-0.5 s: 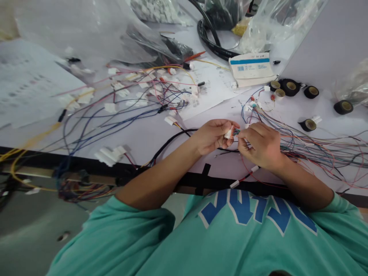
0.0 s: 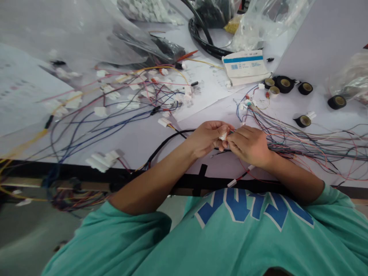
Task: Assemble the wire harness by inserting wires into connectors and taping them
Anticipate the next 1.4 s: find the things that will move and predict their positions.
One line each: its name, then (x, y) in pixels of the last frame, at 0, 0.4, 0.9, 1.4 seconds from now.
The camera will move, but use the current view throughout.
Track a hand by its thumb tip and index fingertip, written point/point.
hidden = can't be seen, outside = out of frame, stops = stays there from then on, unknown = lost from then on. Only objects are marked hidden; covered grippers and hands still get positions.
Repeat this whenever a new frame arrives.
white connector with multicolored wires: (224, 135) (223, 128) (213, 124) (199, 127)
left hand: (235, 127)/(233, 131) (236, 132)/(230, 127) (221, 129)/(219, 122) unknown
right hand: (228, 138)/(230, 144) (226, 131)/(225, 124) (265, 142)/(263, 142) (263, 148)/(258, 142)

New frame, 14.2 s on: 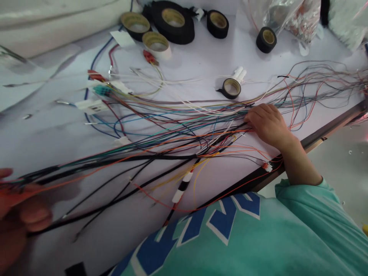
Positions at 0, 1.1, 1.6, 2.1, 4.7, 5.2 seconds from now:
white connector with multicolored wires: (11, 188) outside outside outside outside outside

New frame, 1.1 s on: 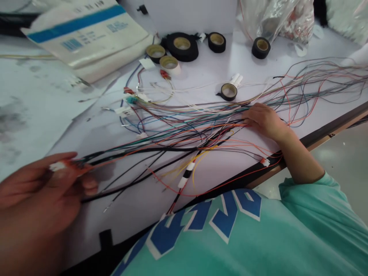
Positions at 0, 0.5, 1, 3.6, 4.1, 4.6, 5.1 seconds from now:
white connector with multicolored wires: (64, 166) (63, 165) (57, 164) (59, 163) (63, 161) (61, 165) (48, 169)

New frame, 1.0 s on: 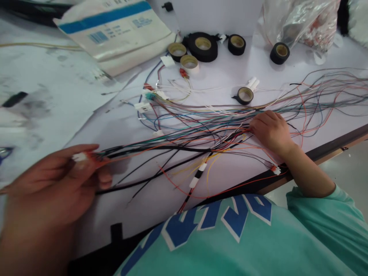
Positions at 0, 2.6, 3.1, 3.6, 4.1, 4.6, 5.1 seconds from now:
white connector with multicolored wires: (85, 157) (83, 155) (86, 152) (84, 156) (74, 160) (88, 179) (93, 184)
left hand: (107, 156)/(102, 151) (96, 151)/(99, 144) (99, 148)/(101, 143) (102, 156)/(104, 147) (87, 158)/(97, 148) (89, 164)/(93, 165) (80, 168)/(103, 167)

